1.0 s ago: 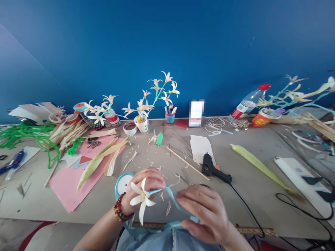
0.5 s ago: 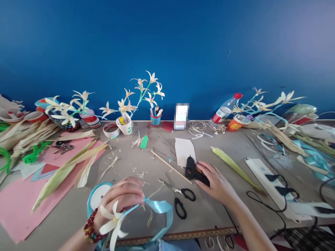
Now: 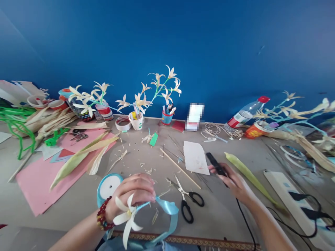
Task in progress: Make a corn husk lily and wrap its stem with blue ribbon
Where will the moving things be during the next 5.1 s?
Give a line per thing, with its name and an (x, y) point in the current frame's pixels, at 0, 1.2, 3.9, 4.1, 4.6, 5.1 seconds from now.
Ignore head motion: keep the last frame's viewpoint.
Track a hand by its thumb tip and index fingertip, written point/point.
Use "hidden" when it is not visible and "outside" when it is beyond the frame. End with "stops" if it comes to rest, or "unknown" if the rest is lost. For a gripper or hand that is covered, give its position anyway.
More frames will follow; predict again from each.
white corn husk lily: (132, 211) (139, 218) (125, 210) (125, 210) (130, 210) (134, 212)
light blue ribbon strip: (173, 222) (171, 230) (171, 236) (162, 234) (155, 239) (161, 239)
black hot glue gun: (217, 167) (194, 211) (194, 210) (214, 195) (208, 178) (209, 182)
left hand: (149, 203)/(156, 201) (153, 209)/(155, 206) (150, 204)/(148, 202) (149, 205)/(149, 202) (153, 205)/(153, 202) (152, 207)/(153, 202)
right hand: (220, 173)/(213, 168) (195, 226)/(192, 200) (183, 217)/(183, 201) (199, 196)/(199, 187) (214, 184)/(211, 176) (162, 216)/(161, 210)

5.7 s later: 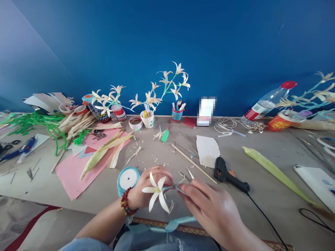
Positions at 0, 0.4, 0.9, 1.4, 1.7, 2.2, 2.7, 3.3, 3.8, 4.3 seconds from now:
white corn husk lily: (159, 190) (162, 179) (164, 176) (163, 174) (166, 176) (170, 171) (168, 169) (163, 174) (165, 169) (164, 170)
light blue ribbon strip: (173, 224) (173, 222) (174, 220) (175, 221) (175, 223) (175, 221) (175, 222) (174, 222) (174, 221) (177, 217)
left hand: (172, 190)/(172, 187) (174, 189)/(174, 190) (176, 193)/(174, 193) (173, 195)/(171, 194) (172, 196)/(170, 197) (172, 192)/(172, 191) (172, 190)/(171, 190) (174, 190)/(171, 188) (175, 186)/(172, 186) (175, 184)/(172, 184)
right hand: (187, 189)/(181, 192) (185, 188)/(179, 192) (180, 190)/(178, 195) (175, 194)/(175, 197) (173, 196)/(174, 199) (173, 193)/(178, 194) (173, 190)/(175, 193) (174, 187)/(175, 190) (175, 184)/(177, 191) (178, 183)/(179, 188)

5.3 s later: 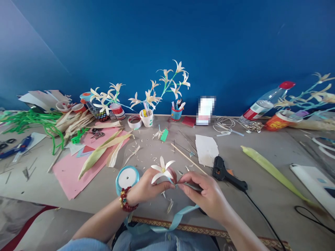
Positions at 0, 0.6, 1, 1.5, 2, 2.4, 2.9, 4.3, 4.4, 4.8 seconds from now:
white corn husk lily: (164, 173) (164, 178) (160, 187) (160, 189) (157, 189) (153, 197) (152, 203) (170, 161) (169, 161) (168, 163)
light blue ribbon strip: (178, 218) (178, 218) (178, 219) (178, 219) (177, 219) (177, 221) (181, 218) (171, 212) (173, 215) (179, 217)
left hand: (175, 185)/(173, 186) (172, 186)/(172, 186) (175, 193)/(173, 193) (173, 193)/(172, 192) (171, 192)/(171, 191) (169, 192)/(171, 194) (167, 195)/(172, 197) (174, 180)/(171, 180) stops
right hand: (182, 184)/(181, 188) (181, 189)/(178, 189) (181, 195)/(177, 191) (181, 195)/(176, 195) (180, 197)/(178, 185) (185, 196)/(181, 193) (184, 191)/(179, 192) (179, 186)/(177, 174) (179, 184)/(176, 175) (186, 182)/(182, 174)

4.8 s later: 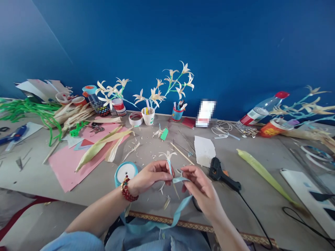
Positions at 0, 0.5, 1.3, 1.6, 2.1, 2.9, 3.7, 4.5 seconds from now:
white corn husk lily: (169, 160) (173, 162) (159, 155) (157, 158) (159, 157) (165, 162) (137, 141) (159, 139)
light blue ribbon strip: (178, 211) (177, 216) (162, 210) (163, 215) (164, 208) (169, 213) (146, 196) (143, 185)
black-handled scissors: (195, 195) (195, 195) (204, 199) (216, 204) (217, 212) (203, 218) (230, 195) (194, 182)
left hand: (173, 177)/(172, 176) (174, 179)/(172, 175) (166, 170)/(167, 169) (165, 174)/(169, 171) (167, 172)/(170, 169) (176, 180)/(176, 179) (149, 148)/(148, 149) (167, 150)/(168, 151)
right hand: (185, 179)/(182, 171) (190, 180)/(187, 171) (209, 199)/(210, 199) (217, 202)/(215, 200) (212, 213)/(218, 215) (210, 232)/(203, 220) (218, 196)/(212, 197) (202, 202)/(199, 198)

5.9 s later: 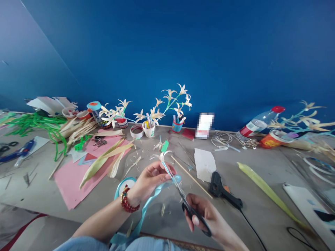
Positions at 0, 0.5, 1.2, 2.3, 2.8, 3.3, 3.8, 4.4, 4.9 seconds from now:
white corn husk lily: (163, 160) (164, 159) (165, 165) (168, 164) stops
light blue ribbon strip: (146, 208) (146, 205) (143, 210) (144, 210) (145, 212) (144, 213) (144, 214) (143, 215) (137, 225)
right hand: (195, 220)/(191, 214) (183, 216)/(190, 214) (191, 219)/(190, 214) (189, 219)/(190, 215) (190, 217)/(188, 217) (188, 216)/(190, 216) (188, 217)/(190, 215) (188, 220)/(188, 216) (189, 220)/(188, 215)

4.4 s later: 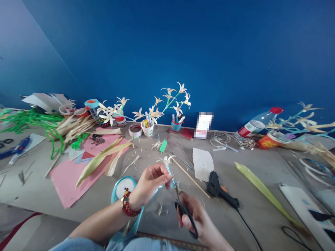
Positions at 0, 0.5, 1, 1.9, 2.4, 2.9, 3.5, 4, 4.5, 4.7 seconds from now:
white corn husk lily: (167, 164) (167, 165) (169, 165) (164, 164) (156, 163) (158, 161) (161, 167) (156, 161) (159, 161) (164, 164)
light blue ribbon strip: (140, 214) (134, 223) stops
black-handled scissors: (180, 202) (181, 202) (181, 201) (186, 191) (179, 196) (177, 196) (177, 200) (180, 196) (188, 209) (188, 210)
left hand: (172, 176)/(168, 179) (173, 176)/(167, 179) (174, 177)/(168, 180) (169, 175)/(165, 175) (160, 172)/(160, 172) (161, 170)/(160, 169) (166, 177)/(166, 176) (160, 168)/(160, 167) (160, 169)/(158, 168) (165, 173)/(163, 171)
right hand: (185, 219)/(185, 215) (186, 220)/(185, 214) (189, 218)/(182, 213) (183, 198)/(189, 202) (184, 203)/(188, 198) (182, 201)/(182, 201) (171, 187)/(174, 196) (184, 203)/(185, 198) (197, 219)/(196, 214) (193, 230)/(195, 218)

